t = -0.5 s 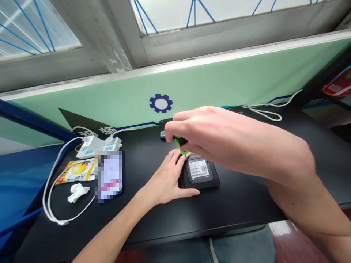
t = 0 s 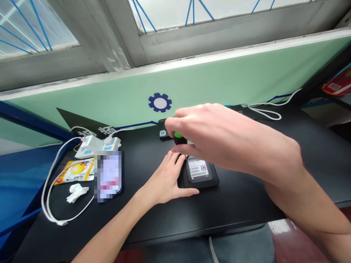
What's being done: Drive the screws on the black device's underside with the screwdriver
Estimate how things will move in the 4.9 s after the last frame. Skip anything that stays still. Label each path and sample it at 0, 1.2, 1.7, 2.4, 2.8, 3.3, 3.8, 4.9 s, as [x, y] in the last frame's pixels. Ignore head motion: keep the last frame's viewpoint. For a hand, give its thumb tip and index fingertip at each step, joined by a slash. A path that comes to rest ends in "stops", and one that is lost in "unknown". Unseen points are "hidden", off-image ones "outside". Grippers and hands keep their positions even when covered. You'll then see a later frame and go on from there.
green and black screwdriver: [180, 140] [179, 145] [180, 145] [179, 146] [179, 148] [180, 148] [179, 146] [183, 145]
right hand: [178, 148]/[183, 143] [184, 142]/[187, 150] [177, 149]/[182, 148] [185, 150]/[183, 151] [182, 150]/[184, 153] [182, 151]/[184, 152] [183, 149]/[180, 152] [178, 149]/[191, 150]

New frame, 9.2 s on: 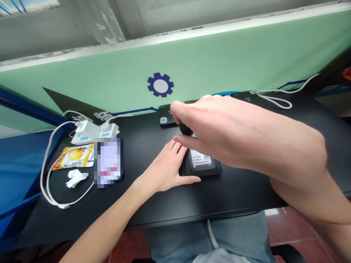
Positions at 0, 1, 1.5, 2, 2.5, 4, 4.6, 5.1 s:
right hand: [186, 134]/[192, 134] [182, 135]/[186, 134] [192, 134]/[192, 136] [186, 136]/[192, 135] [187, 131]/[198, 135] [192, 128]/[191, 132] stops

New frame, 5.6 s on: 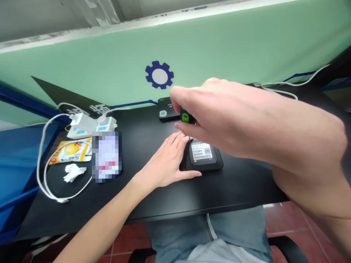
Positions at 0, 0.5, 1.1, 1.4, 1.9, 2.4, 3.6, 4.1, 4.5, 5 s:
right hand: [195, 120]/[197, 123] [189, 119]/[199, 123] [193, 125]/[198, 124] [192, 122]/[202, 125] [190, 120]/[200, 124] [206, 125]/[211, 132] [188, 126]/[196, 122] [200, 122]/[206, 133] [196, 118]/[197, 128] [195, 126]/[194, 127]

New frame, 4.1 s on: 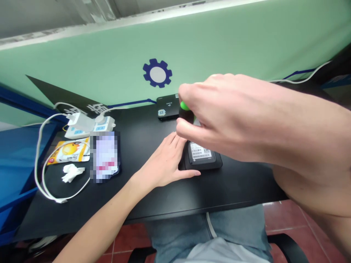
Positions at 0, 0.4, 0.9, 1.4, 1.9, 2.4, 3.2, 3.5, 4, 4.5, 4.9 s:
left hand: [204, 175]/[196, 132] [203, 175]/[195, 133] [204, 174]/[197, 139] [203, 174]/[195, 134] stops
right hand: [199, 120]/[204, 131] [195, 116]/[196, 126] [193, 125]/[193, 125] [193, 124]/[197, 130] [191, 125]/[195, 127] [193, 124]/[193, 130] [188, 119]/[195, 123] [185, 119]/[193, 122] [184, 118]/[193, 121] [188, 118]/[193, 123] [189, 123]/[190, 126]

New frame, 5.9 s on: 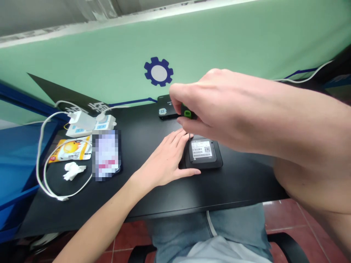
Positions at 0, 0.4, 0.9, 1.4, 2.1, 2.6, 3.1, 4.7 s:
green and black screwdriver: [188, 114] [187, 114] [188, 113] [187, 117] [190, 133] [186, 144] [191, 145] [200, 139]
crumpled white tissue: [73, 171] [73, 171] [73, 171] [73, 171] [73, 171] [73, 171] [73, 171] [135, 196]
left hand: [204, 174]/[197, 132] [204, 174]/[198, 132] [203, 174]/[196, 133] [203, 172]/[197, 132] [202, 166]/[197, 137] unknown
right hand: [192, 118]/[196, 122] [189, 122]/[194, 126] [195, 112]/[200, 122] [192, 115]/[201, 124] [182, 135]/[201, 136] [181, 145]/[194, 148] [187, 150]/[198, 150] [200, 140]/[215, 147]

